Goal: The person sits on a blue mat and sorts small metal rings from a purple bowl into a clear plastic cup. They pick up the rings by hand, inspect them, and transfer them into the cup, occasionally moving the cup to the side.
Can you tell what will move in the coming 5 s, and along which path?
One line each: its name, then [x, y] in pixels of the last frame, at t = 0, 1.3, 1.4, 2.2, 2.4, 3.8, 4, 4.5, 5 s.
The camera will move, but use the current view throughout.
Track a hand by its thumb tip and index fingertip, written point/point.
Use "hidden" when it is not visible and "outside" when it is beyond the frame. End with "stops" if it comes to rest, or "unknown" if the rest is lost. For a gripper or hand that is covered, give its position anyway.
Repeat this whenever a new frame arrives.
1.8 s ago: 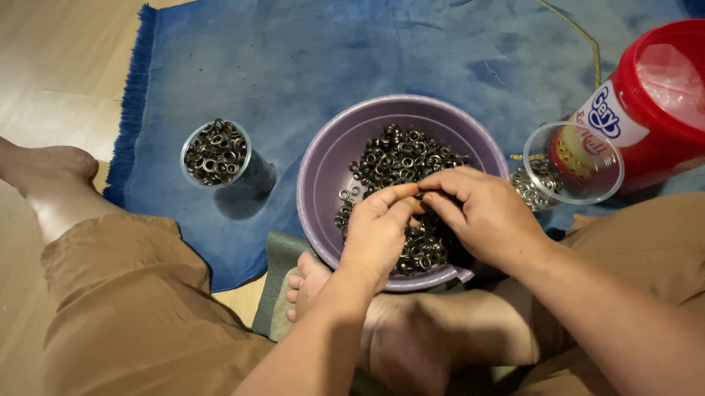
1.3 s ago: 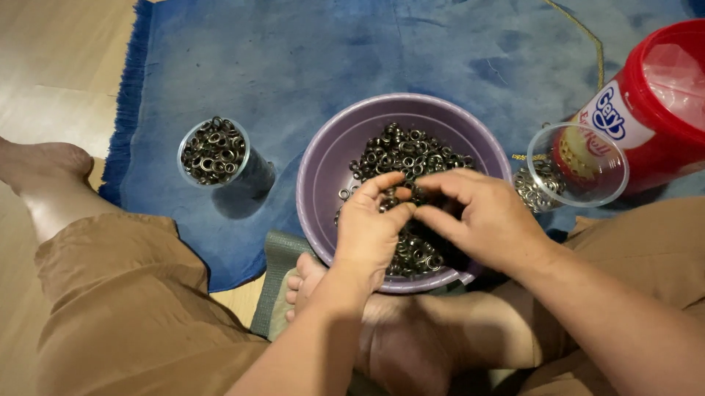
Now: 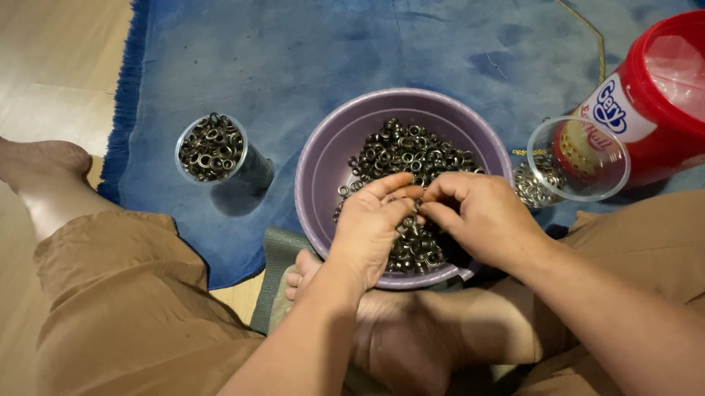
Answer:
small metal ring: [418, 205] [470, 160] [512, 139] hidden hidden hidden hidden hidden hidden
small metal ring: hidden hidden hidden hidden [419, 178] [428, 189] [424, 192] [427, 190] [430, 178]
left hand: [414, 204]/[410, 174] [399, 197]/[409, 183] [399, 198]/[401, 180] [411, 191]/[409, 184] [427, 181]/[441, 188] [423, 198]/[422, 183] [424, 196]/[422, 188] [405, 204]/[376, 203] [422, 185]/[428, 174]
right hand: [425, 208]/[423, 203] [480, 159]/[474, 164] [520, 140]/[516, 134] [446, 187]/[435, 165] [445, 187]/[421, 172] [441, 190]/[429, 180] [446, 195]/[427, 193] [439, 196]/[424, 186] [441, 183]/[421, 165]

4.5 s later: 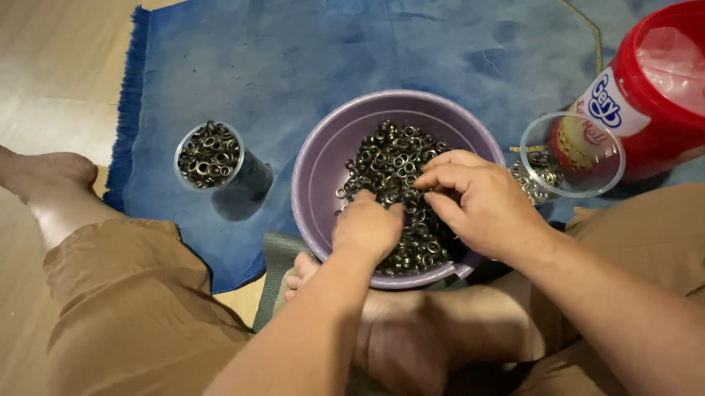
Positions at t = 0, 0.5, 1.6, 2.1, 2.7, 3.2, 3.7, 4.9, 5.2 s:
left hand: [401, 205]/[374, 204] [415, 186]/[422, 175] [414, 190]/[420, 182] [417, 193]/[416, 185] [412, 189]/[413, 181] [432, 182]/[439, 208] [372, 184]/[351, 174] [393, 170]/[405, 177] [422, 157]/[422, 148]
right hand: [432, 196]/[417, 187] [434, 183]/[414, 166] [433, 185]/[419, 179] [433, 185]/[417, 175] [427, 191]/[412, 173] [438, 187]/[423, 187] [558, 170]/[539, 172] [419, 197]/[411, 151] [430, 174]/[425, 164]

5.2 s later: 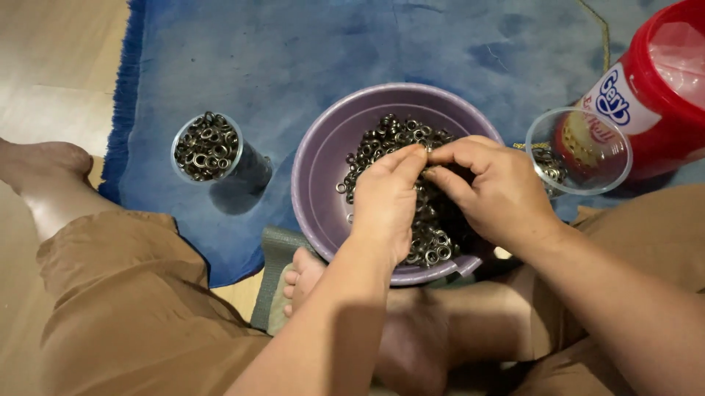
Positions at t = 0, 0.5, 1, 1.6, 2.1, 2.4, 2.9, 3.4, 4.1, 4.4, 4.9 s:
left hand: [425, 153]/[424, 144] [399, 171]/[398, 158] [420, 183]/[415, 176] [412, 174]/[420, 161] [399, 224]/[380, 222] [391, 235]/[386, 231] [404, 186]/[404, 181] [392, 178]/[401, 184] [402, 187]/[410, 187] [402, 181]/[410, 181] [406, 201]/[371, 183]
right hand: [432, 171]/[427, 160] [427, 182]/[425, 176] [426, 192]/[414, 170] [419, 193]/[408, 168] [422, 198]/[410, 184] [412, 257]/[408, 238] [419, 193]/[413, 186] [410, 193]/[410, 195] [411, 194]/[396, 179] [420, 188]/[418, 184] [560, 137]/[553, 137]

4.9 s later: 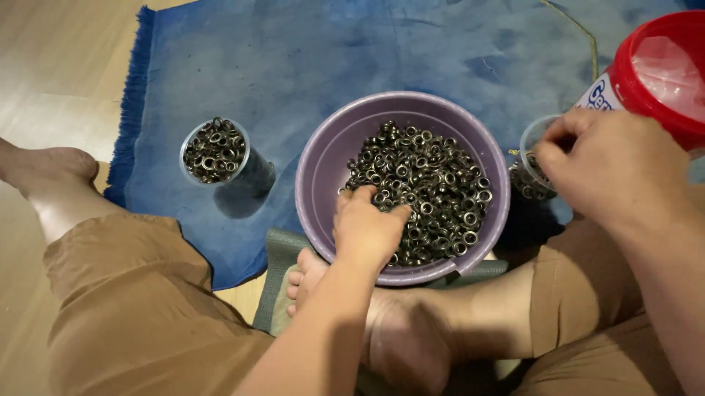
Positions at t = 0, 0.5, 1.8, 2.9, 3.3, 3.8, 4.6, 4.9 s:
left hand: [405, 206]/[371, 188] [411, 222]/[392, 204] [410, 198]/[411, 198] [458, 260]/[451, 259] [436, 250]/[420, 212] [413, 212]/[419, 208] [409, 194]/[420, 205] [408, 200]/[408, 190]
right hand: [551, 144]/[545, 144] [526, 116]/[524, 113] [425, 190]/[411, 184] [548, 145]/[542, 140] [526, 134]/[516, 125] [417, 210]/[408, 198] [412, 205]/[404, 197] [428, 192]/[421, 190]

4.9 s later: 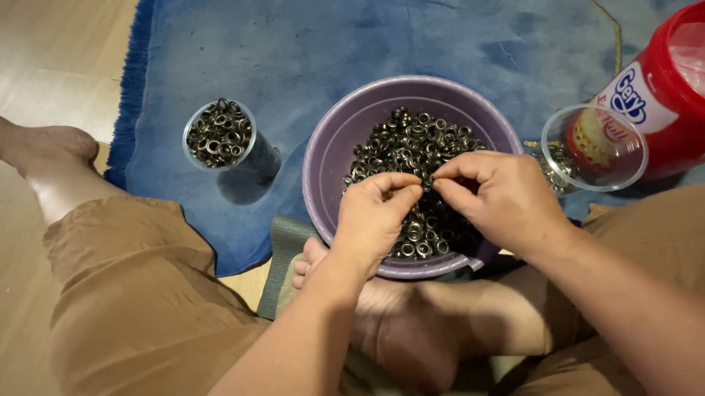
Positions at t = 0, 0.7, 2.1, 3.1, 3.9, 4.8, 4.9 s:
small metal ring: [427, 183] [477, 145] hidden hidden hidden hidden hidden
small metal ring: hidden hidden [424, 186] [473, 158] hidden hidden hidden
left hand: [419, 189]/[419, 179] [425, 205]/[420, 188] [417, 193]/[417, 185] [425, 205]/[423, 178] [418, 206]/[424, 201] [416, 215]/[420, 205] [408, 201]/[414, 191]
right hand: [442, 182]/[434, 179] [487, 150]/[478, 137] [431, 192]/[422, 179] [483, 163]/[472, 152] [454, 237]/[444, 238] [429, 227]/[428, 224] [425, 217]/[422, 211]

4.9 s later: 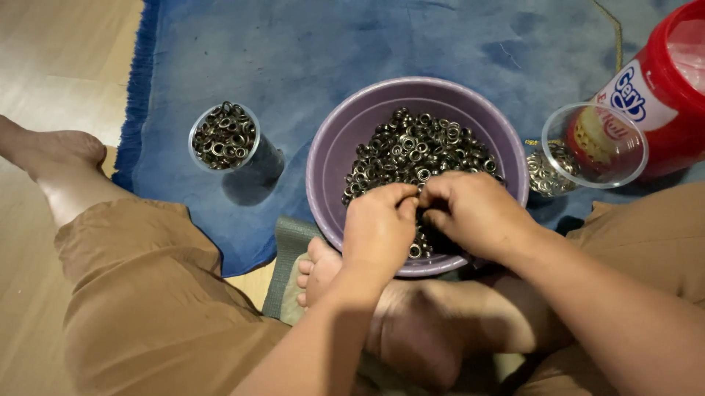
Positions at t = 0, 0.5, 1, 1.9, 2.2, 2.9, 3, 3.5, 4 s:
left hand: [410, 199]/[416, 190] [419, 206]/[417, 199] [419, 206]/[418, 198] [425, 184]/[424, 176] [434, 193]/[430, 176] [416, 182]/[419, 182] [417, 182]/[421, 184] [414, 179]/[413, 180] [419, 193]/[429, 186]
right hand: [428, 214]/[424, 209] [471, 158]/[466, 161] [464, 157]/[461, 164] [429, 185]/[427, 177] [432, 182]/[441, 173] [428, 181]/[422, 167] [424, 178]/[417, 163] [430, 179]/[421, 177] [425, 186]/[415, 183]

